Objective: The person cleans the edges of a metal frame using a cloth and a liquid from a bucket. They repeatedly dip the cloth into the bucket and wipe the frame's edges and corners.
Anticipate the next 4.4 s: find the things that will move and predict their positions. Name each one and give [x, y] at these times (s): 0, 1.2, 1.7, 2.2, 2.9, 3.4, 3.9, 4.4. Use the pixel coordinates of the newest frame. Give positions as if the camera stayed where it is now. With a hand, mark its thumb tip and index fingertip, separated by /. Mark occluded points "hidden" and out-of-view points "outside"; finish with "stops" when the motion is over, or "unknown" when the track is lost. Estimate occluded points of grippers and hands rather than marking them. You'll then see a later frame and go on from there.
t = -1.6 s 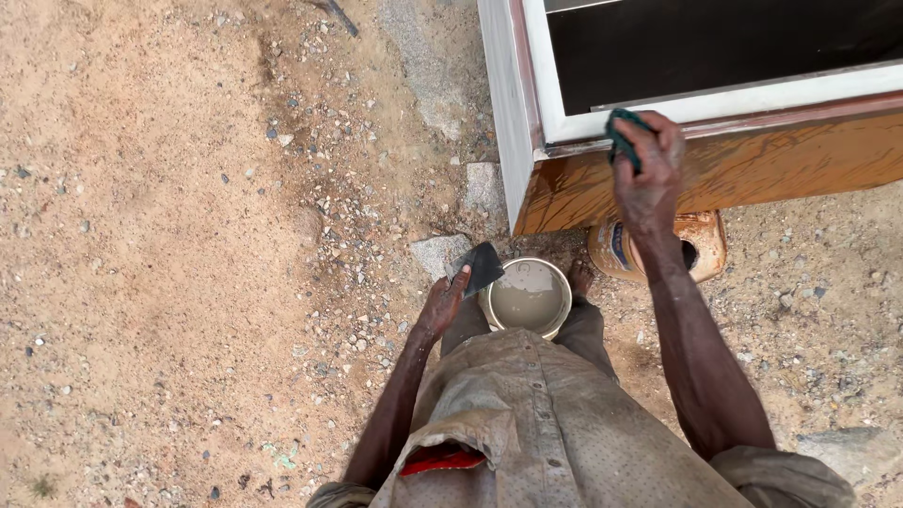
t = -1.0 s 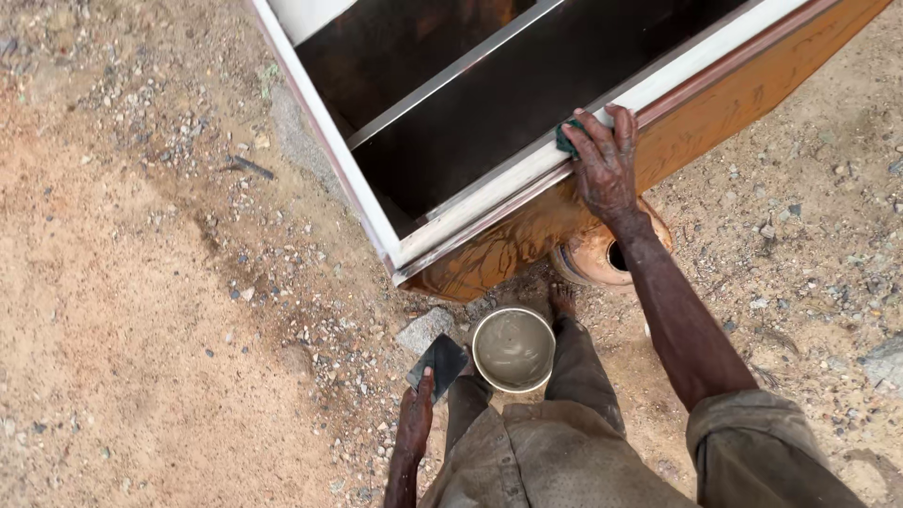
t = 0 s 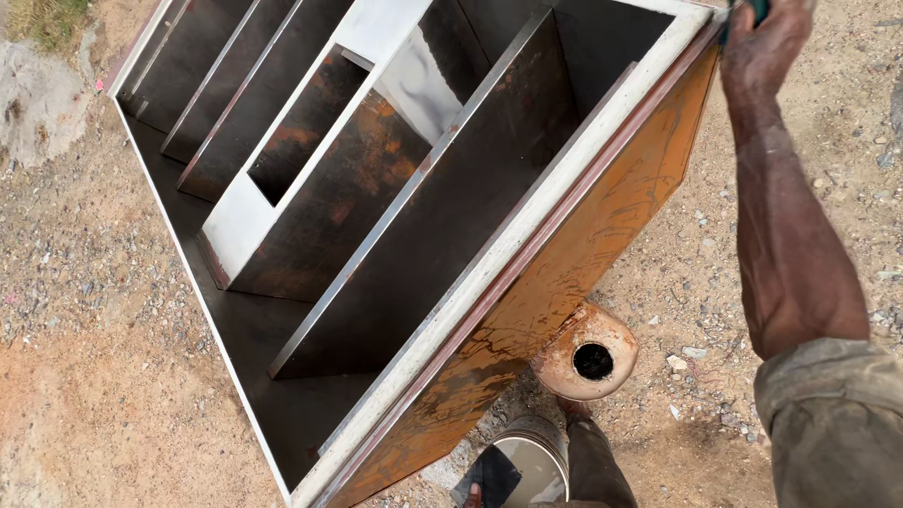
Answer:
dark green cloth: [756, 10] outside outside outside outside [519, 490] [521, 504] [389, 489]
dark gray sandpaper sheet: [488, 477] [379, 506] outside outside outside [537, 493] [551, 507] [559, 483]
left hand: [473, 455]/[483, 480] outside/[387, 502] outside outside outside [533, 480]/[524, 469] [525, 483]/[522, 477] [410, 502]/[388, 493]
right hand: [736, 5]/outside outside unknown

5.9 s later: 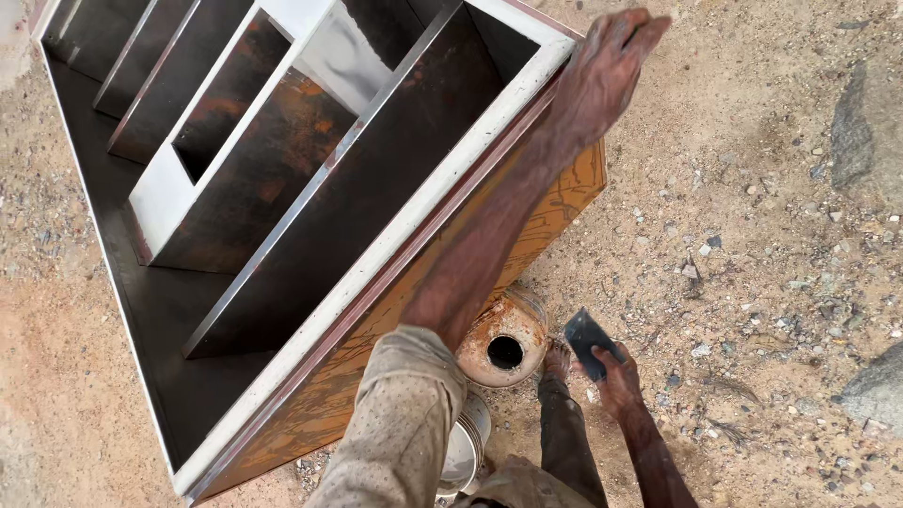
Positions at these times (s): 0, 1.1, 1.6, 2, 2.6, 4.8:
dark green cloth: hidden [359, 296] [361, 302] [362, 301] [364, 301] outside
dark gray sandpaper sheet: [591, 343] [473, 170] [511, 132] [496, 156] [479, 184] hidden
left hand: [659, 53]/outside [394, 323]/[408, 311] [401, 327]/[412, 311] [403, 326]/[413, 311] [406, 326]/[415, 309] outside
right hand: [587, 341]/[592, 332] [459, 136]/[514, 106] [489, 127]/[540, 97] [515, 106]/[562, 72] [464, 176]/[508, 144] [315, 368]/[297, 367]

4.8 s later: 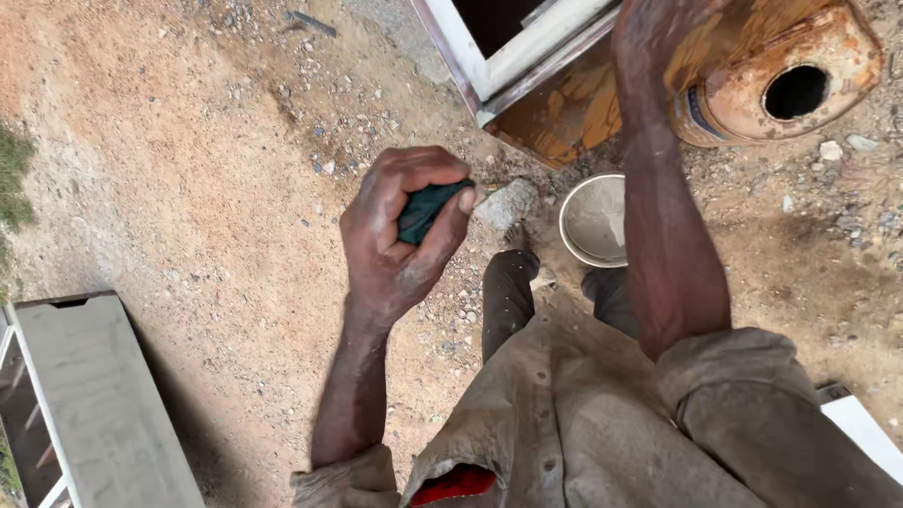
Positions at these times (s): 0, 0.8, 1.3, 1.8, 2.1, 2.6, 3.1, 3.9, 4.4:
dark green cloth: [427, 209] [432, 139] [426, 135] [408, 126] [390, 130] [383, 135] [355, 148] [388, 151] hidden
dark gray sandpaper sheet: hidden [502, 109] [570, 37] [556, 60] [556, 89] [555, 142] [584, 6] [553, 28] outside
left hand: [479, 190]/[465, 173] [453, 133]/[448, 117] [456, 131]/[452, 110] [438, 120]/[430, 104] [422, 123]/[415, 109] [411, 129]/[406, 115] [383, 144]/[380, 134] [415, 149]/[412, 140] [498, 191]/[496, 191]
right hand: [609, 12]/outside [467, 116]/[521, 95] [507, 74]/[569, 62] [522, 83]/[561, 56] [578, 23]/outside [514, 153]/[568, 120] [538, 12]/[613, 4] [530, 18]/[600, 2] outside

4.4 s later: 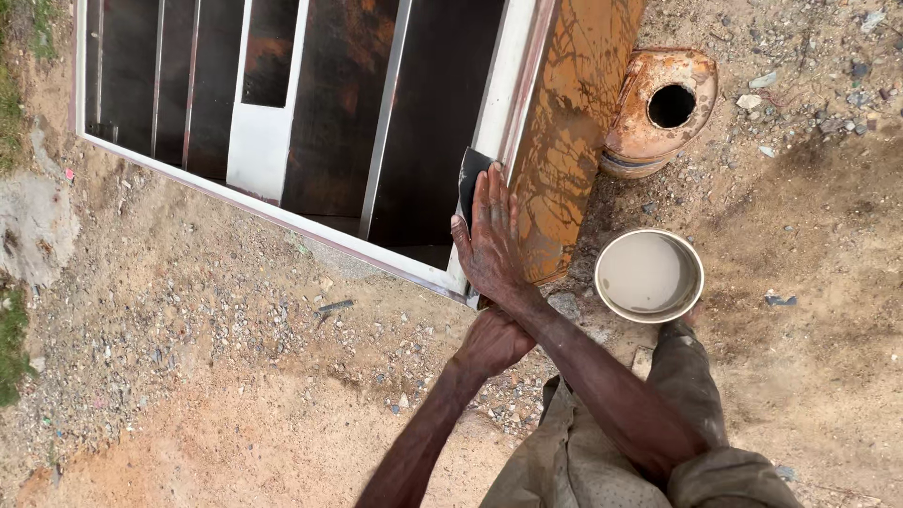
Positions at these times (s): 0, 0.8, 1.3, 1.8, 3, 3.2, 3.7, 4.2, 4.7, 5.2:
dark gray sandpaper sheet: [474, 179] [501, 31] outside hidden outside outside outside [516, 55] [498, 284] [486, 245]
left hand: [532, 327]/[531, 327] [526, 264]/[543, 249] [550, 187]/[568, 167] [555, 213]/[561, 195] [562, 190]/[572, 173] [560, 204]/[571, 188] [570, 172]/[594, 146] [633, 257]/[638, 237] [631, 378]/[613, 368] [620, 396]/[607, 387]
right hand: [462, 193]/[495, 151] outside outside outside outside outside outside [501, 94]/[524, 49] [505, 302]/[493, 261] [473, 279]/[483, 226]

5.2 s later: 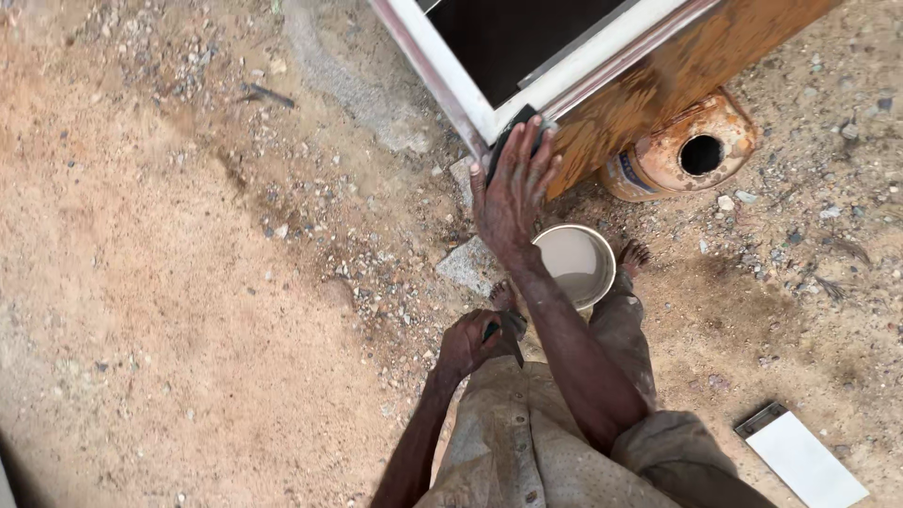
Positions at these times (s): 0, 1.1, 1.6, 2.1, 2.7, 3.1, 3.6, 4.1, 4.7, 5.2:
dark green cloth: [491, 330] hidden hidden hidden hidden hidden [536, 328] [567, 286] [559, 278] [502, 139]
dark gray sandpaper sheet: [514, 135] hidden hidden outside [489, 151] [508, 136] [564, 218] [588, 288] [598, 277] [618, 234]
left hand: [500, 334]/[494, 323] [574, 145]/[597, 131] [565, 152]/[570, 141] [615, 137]/[646, 108] [555, 364]/[546, 353] [553, 356]/[547, 347] [556, 326]/[549, 318] [583, 281]/[569, 271] [574, 269]/[566, 259] [524, 153]/[517, 129]
right hand: [478, 156]/[526, 117] outside outside outside [480, 190]/[488, 147] [516, 165]/[515, 129] [569, 230]/[551, 203] [579, 278]/[577, 270] [591, 272]/[586, 262] [617, 236]/[607, 212]

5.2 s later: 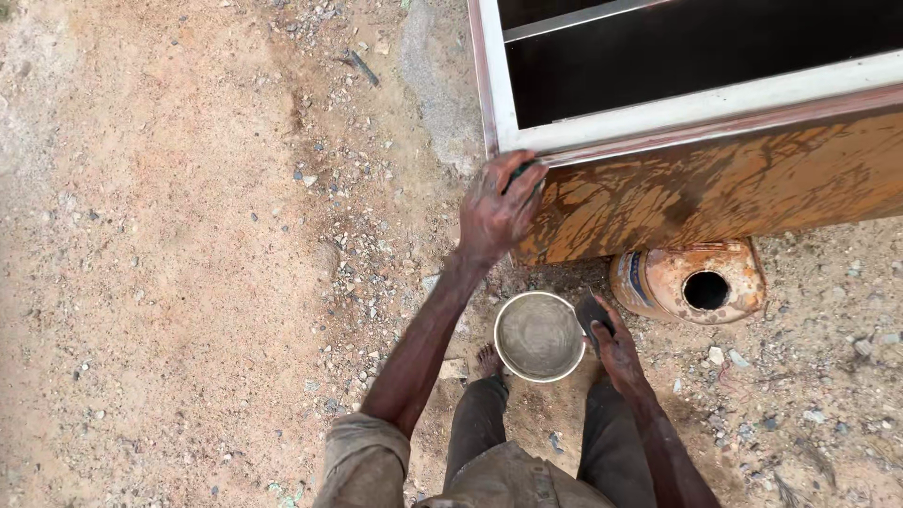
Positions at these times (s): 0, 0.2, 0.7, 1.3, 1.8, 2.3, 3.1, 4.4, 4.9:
dark green cloth: [521, 171] hidden hidden hidden hidden hidden hidden [622, 371] [623, 334]
dark gray sandpaper sheet: [593, 319] [596, 314] [706, 324] [848, 363] outside outside hidden hidden hidden
left hand: [535, 194]/[536, 167] [540, 160]/[537, 131] outside outside [787, 183]/[831, 189] [783, 203]/[824, 199] [807, 203]/[854, 204] [631, 365]/[624, 357] [632, 333]/[622, 322]
right hand: [590, 319]/[592, 294] [595, 316]/[597, 293] [701, 323]/[704, 297] [849, 352]/[868, 337] outside outside outside [471, 210]/[459, 154] [507, 186]/[503, 130]

